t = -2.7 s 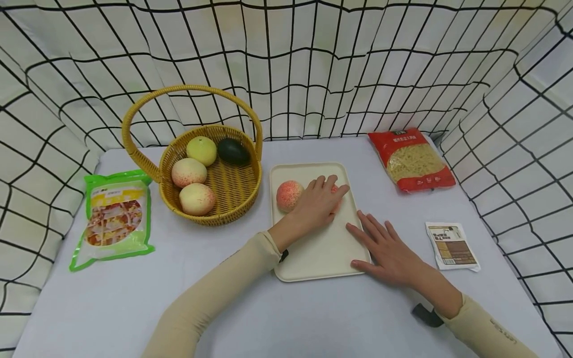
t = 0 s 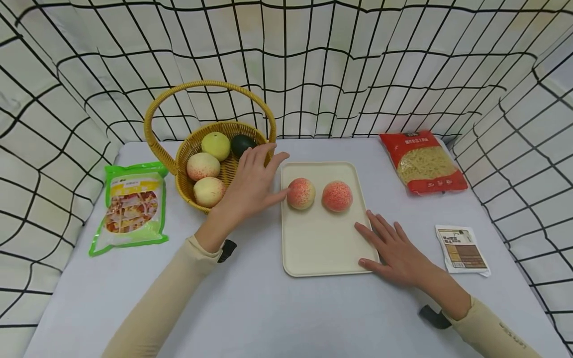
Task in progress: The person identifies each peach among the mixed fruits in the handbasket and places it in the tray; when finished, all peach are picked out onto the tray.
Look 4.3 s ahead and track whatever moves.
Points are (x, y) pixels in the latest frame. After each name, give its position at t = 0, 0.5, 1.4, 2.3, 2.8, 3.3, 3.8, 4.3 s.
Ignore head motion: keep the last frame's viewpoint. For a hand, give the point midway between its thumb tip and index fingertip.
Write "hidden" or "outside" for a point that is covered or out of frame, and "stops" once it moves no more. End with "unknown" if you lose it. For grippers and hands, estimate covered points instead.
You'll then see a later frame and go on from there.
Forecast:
left hand: (277, 174) (246, 169) (217, 170) (213, 183) (213, 185) (213, 186) (216, 194) (218, 194)

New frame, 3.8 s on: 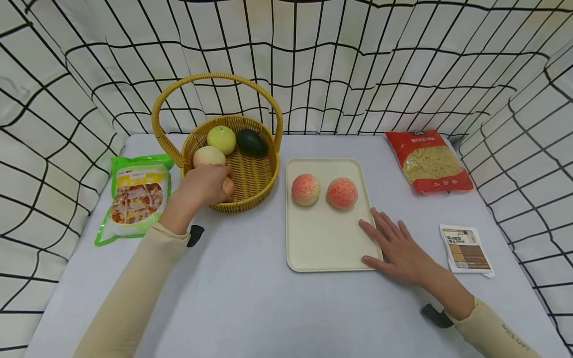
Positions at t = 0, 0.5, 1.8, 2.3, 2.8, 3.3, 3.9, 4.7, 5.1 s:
pink and yellow peach: (218, 186) (218, 186) (218, 185) (217, 178) (219, 172) (223, 171) (234, 176) (256, 183) (268, 189)
left hand: (221, 189) (223, 189) (223, 187) (222, 178) (225, 172) (229, 170) (239, 174) (262, 182) (273, 188)

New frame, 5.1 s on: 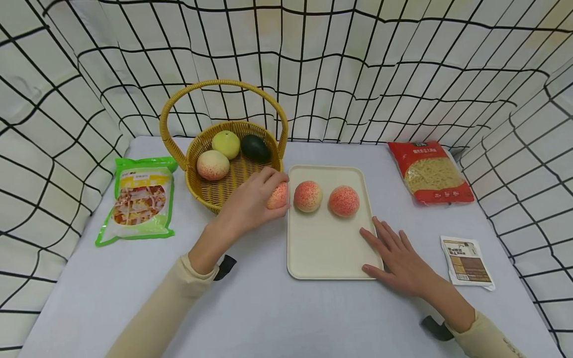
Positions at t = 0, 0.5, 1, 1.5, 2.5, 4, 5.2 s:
pink and yellow peach: (273, 194) (289, 203) (301, 212) (306, 219) (309, 231) (310, 232) (316, 232)
left hand: (277, 193) (294, 202) (305, 214) (309, 220) (312, 233) stops

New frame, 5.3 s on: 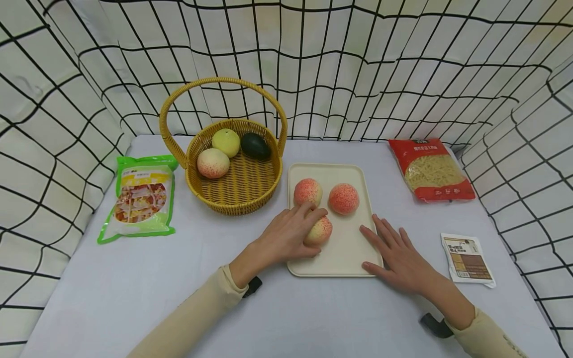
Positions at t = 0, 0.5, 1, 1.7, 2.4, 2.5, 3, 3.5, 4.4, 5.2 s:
left hand: (311, 231) (310, 231) (298, 224) (268, 194) (238, 176) (234, 173) (222, 168) (218, 166) (218, 165) (220, 170)

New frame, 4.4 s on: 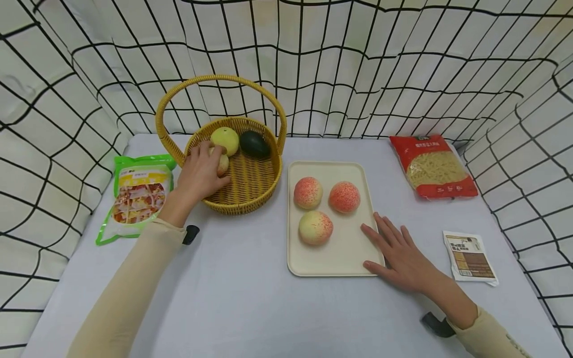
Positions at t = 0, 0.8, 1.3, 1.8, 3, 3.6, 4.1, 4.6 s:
pale cream and pink peach: (213, 162) (216, 167) (216, 166) (221, 163) (240, 162) (256, 164) (269, 169) (282, 174)
left hand: (217, 164) (218, 169) (218, 168) (222, 164) (241, 163) (257, 167) (271, 171) (283, 178)

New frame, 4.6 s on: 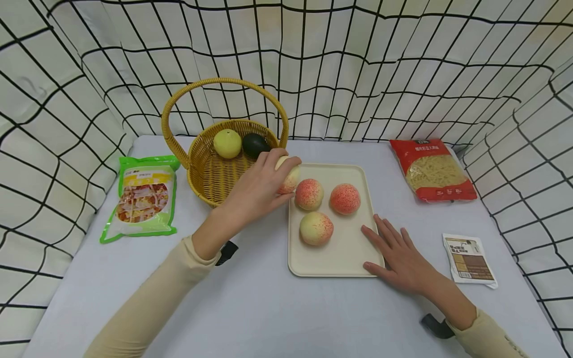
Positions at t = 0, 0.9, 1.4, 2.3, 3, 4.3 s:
pale cream and pink peach: (284, 174) (315, 190) (335, 204) (354, 227) (355, 234) (352, 241)
left hand: (285, 179) (313, 196) (332, 211) (351, 233) (352, 239) (352, 243)

